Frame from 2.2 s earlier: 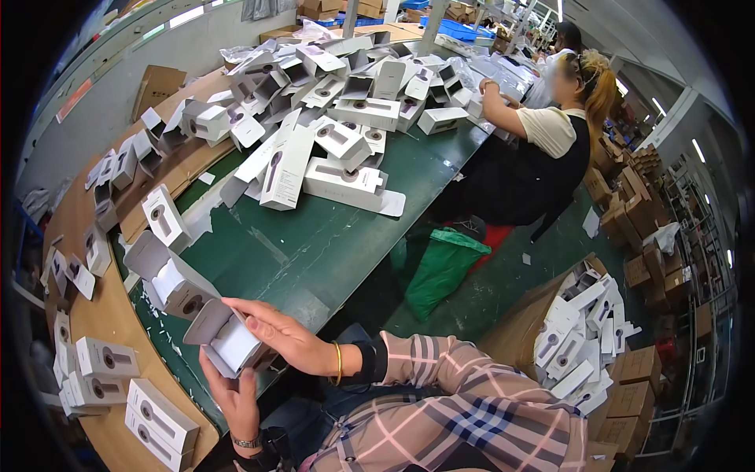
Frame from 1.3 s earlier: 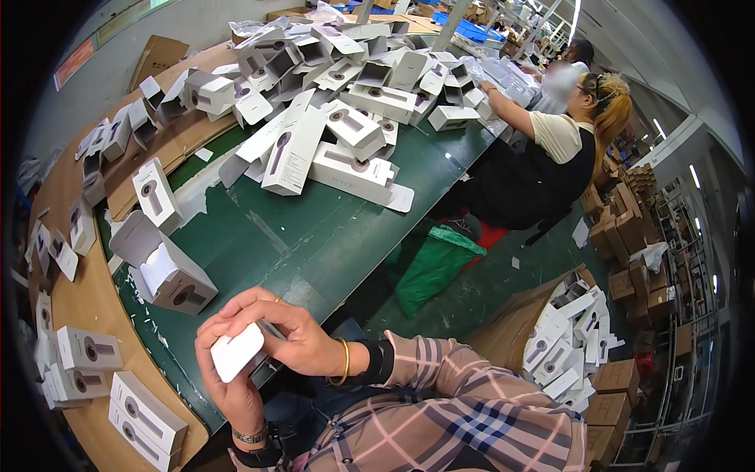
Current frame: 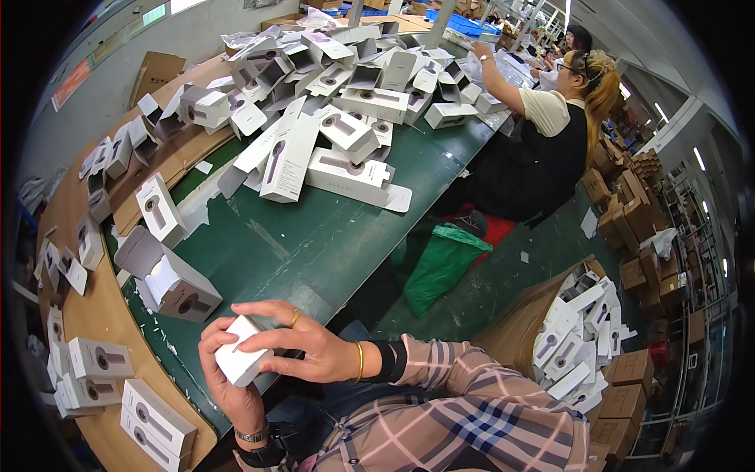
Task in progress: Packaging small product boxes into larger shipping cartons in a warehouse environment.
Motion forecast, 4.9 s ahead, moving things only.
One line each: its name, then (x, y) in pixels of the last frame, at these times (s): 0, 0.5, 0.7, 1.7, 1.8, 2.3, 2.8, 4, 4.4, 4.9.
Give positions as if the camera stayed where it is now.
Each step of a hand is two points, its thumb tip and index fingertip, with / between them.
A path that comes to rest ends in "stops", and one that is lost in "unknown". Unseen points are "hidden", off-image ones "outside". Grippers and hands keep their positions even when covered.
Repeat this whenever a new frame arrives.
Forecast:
white product box with purple fan picture: (244, 352) (252, 365) (250, 371) (253, 374) (251, 373) (252, 372) (249, 370) (251, 380) (248, 363) (242, 348)
left hand: (246, 358)/(232, 338) (247, 373)/(233, 345) (236, 380)/(232, 347) (264, 399)/(248, 402) (262, 397)/(251, 400) (265, 397)/(250, 397) (268, 402)/(260, 394) (265, 405)/(232, 366) (269, 389)/(232, 351) (257, 369)/(225, 337)
right hand: (264, 369)/(246, 347) (264, 372)/(261, 351) (269, 375)/(264, 358) (290, 380)/(274, 374) (289, 381)/(274, 374) (285, 394)/(277, 392) (287, 396)/(278, 396) (273, 395)/(274, 379) (266, 383)/(270, 371) (269, 375)/(264, 367)

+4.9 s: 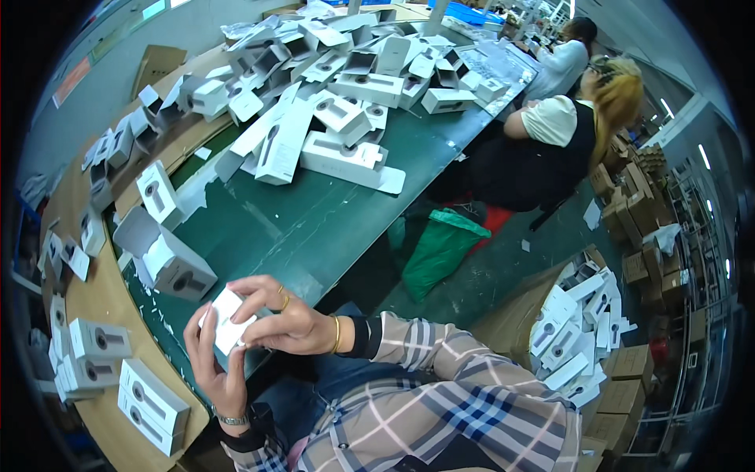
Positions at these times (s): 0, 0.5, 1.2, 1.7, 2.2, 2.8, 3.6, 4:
white product box with purple fan picture: (229, 321) (230, 321) (260, 309) (111, 322) (105, 334) stops
left hand: (243, 343)/(213, 311) (240, 338)/(214, 308) (246, 383)/(200, 365) (109, 365)/(88, 372) (106, 357)/(84, 378) (163, 406)/(118, 417) (144, 417)/(120, 418) (144, 423)/(127, 438)
right hand: (254, 349)/(248, 340) (247, 337)/(248, 328) (269, 355)/(253, 320) (271, 345)/(257, 328) (272, 348)/(266, 348) (271, 352)/(267, 353) (273, 356)/(269, 357) unknown

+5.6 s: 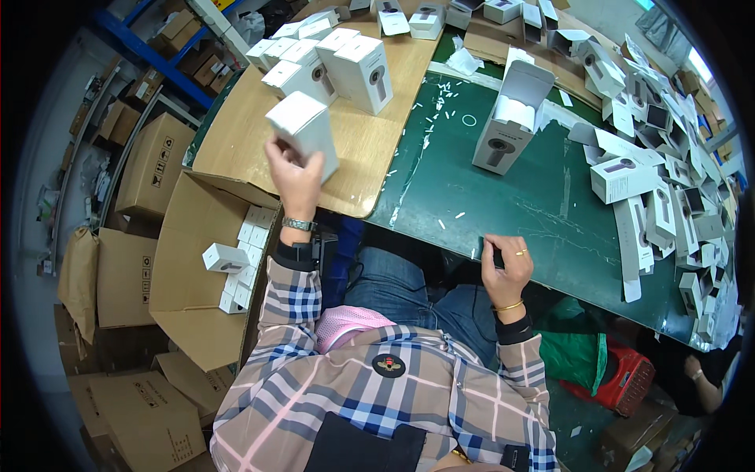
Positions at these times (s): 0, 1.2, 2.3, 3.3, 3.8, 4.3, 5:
white product box with purple fan picture: (507, 132) (529, 119) (543, 180) stops
white product box with purple fan picture: (304, 135) (356, 88) stops
left hand: (320, 148)/(284, 126) (514, 117)/(506, 84) (536, 173)/(543, 159) (519, 173)/(533, 155) (520, 191)/(529, 180) (517, 186)/(531, 179) (525, 197)/(533, 192)

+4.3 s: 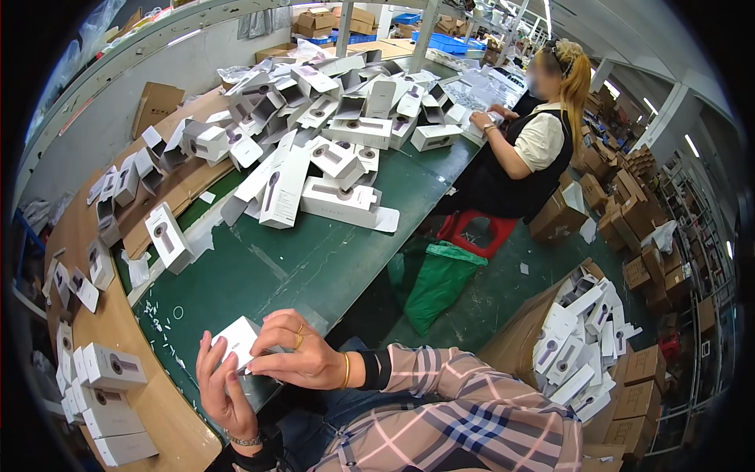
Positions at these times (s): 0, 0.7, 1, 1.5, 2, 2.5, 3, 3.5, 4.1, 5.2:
white product box with purple fan picture: (239, 345) (230, 340) (231, 346) (198, 432) (220, 426) (218, 425) (210, 470) (132, 391) (126, 407) (114, 408)
left hand: (238, 370)/(235, 357) (250, 368)/(245, 363) (230, 367)/(230, 357) (236, 405)/(223, 370) (257, 402)/(234, 363) (259, 398)/(235, 364) (260, 405)/(206, 375) (124, 397)/(120, 419) (122, 394)/(109, 414) (131, 400)/(119, 418)
right hand: (267, 371)/(256, 365) (271, 377)/(263, 373) (262, 377)/(263, 371) (253, 401)/(259, 400) (265, 393)/(268, 388) (263, 396)/(261, 390) (273, 390)/(276, 380) (299, 355)/(293, 346) (303, 358)/(297, 356) (301, 358)/(298, 356)

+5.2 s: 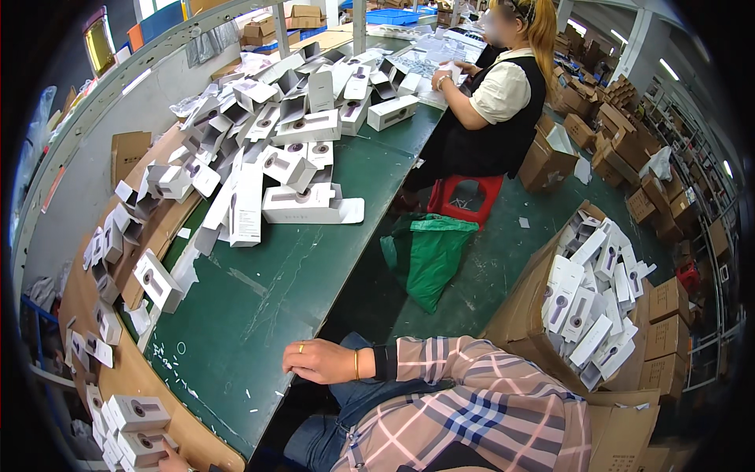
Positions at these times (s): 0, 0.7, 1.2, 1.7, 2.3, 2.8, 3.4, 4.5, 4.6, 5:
white product box with purple fan picture: hidden hidden hidden hidden hidden hidden (393, 171) (377, 172) (360, 187) (292, 285)
white product box with open end flap: (302, 203) (302, 203) (302, 203) (302, 203) (302, 203) (302, 203) (302, 203) (263, 199) (272, 186) (272, 186)
left hand: (166, 437)/(160, 457) (172, 431)/(175, 444) (185, 429)/(174, 435) (272, 383)/(248, 358) (271, 357)/(257, 314) (264, 326)/(254, 302) (311, 348)/(282, 318) (299, 217)/(297, 188) (310, 224)/(296, 193) (313, 239)/(270, 235)
right hand: (295, 370)/(292, 369) (294, 368)/(291, 369) (364, 307)/(363, 304) (401, 375)/(398, 371) (387, 355)/(385, 357) (379, 325)/(378, 329) (406, 296)/(404, 301) (375, 159)/(390, 133) (359, 180)/(375, 148) (322, 232)/(310, 202)

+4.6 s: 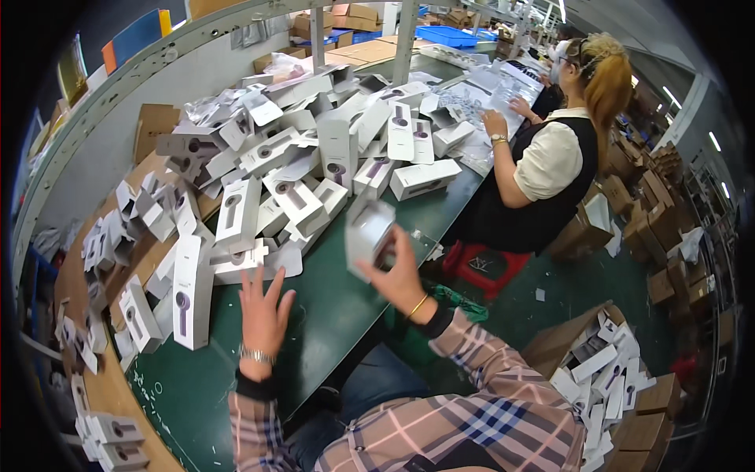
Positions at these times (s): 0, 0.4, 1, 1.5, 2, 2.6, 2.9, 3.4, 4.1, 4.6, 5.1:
white product box with purple fan picture: (370, 237) (275, 333) (292, 345) (279, 335) (275, 338) (268, 331) (270, 330) (273, 335) (260, 327) (252, 320) (248, 314)
left hand: (292, 304)/(281, 267) (285, 341)/(243, 317) (259, 341)/(254, 305) (270, 334)/(257, 303) (275, 335)/(268, 317) (268, 336)/(263, 318) (258, 344)/(250, 320) (268, 356)/(260, 333) (267, 345)/(257, 327) (269, 342)/(261, 329) (266, 340)/(262, 333)
right hand: (357, 264)/(385, 227) (294, 341)/(286, 300) (289, 316)/(269, 297) (279, 320)/(267, 309) (292, 332)/(279, 325) (283, 337)/(275, 313) (290, 331)/(283, 318) (294, 341)/(287, 330) (295, 341)/(288, 332) (293, 342)/(285, 333) (292, 337)/(287, 326)

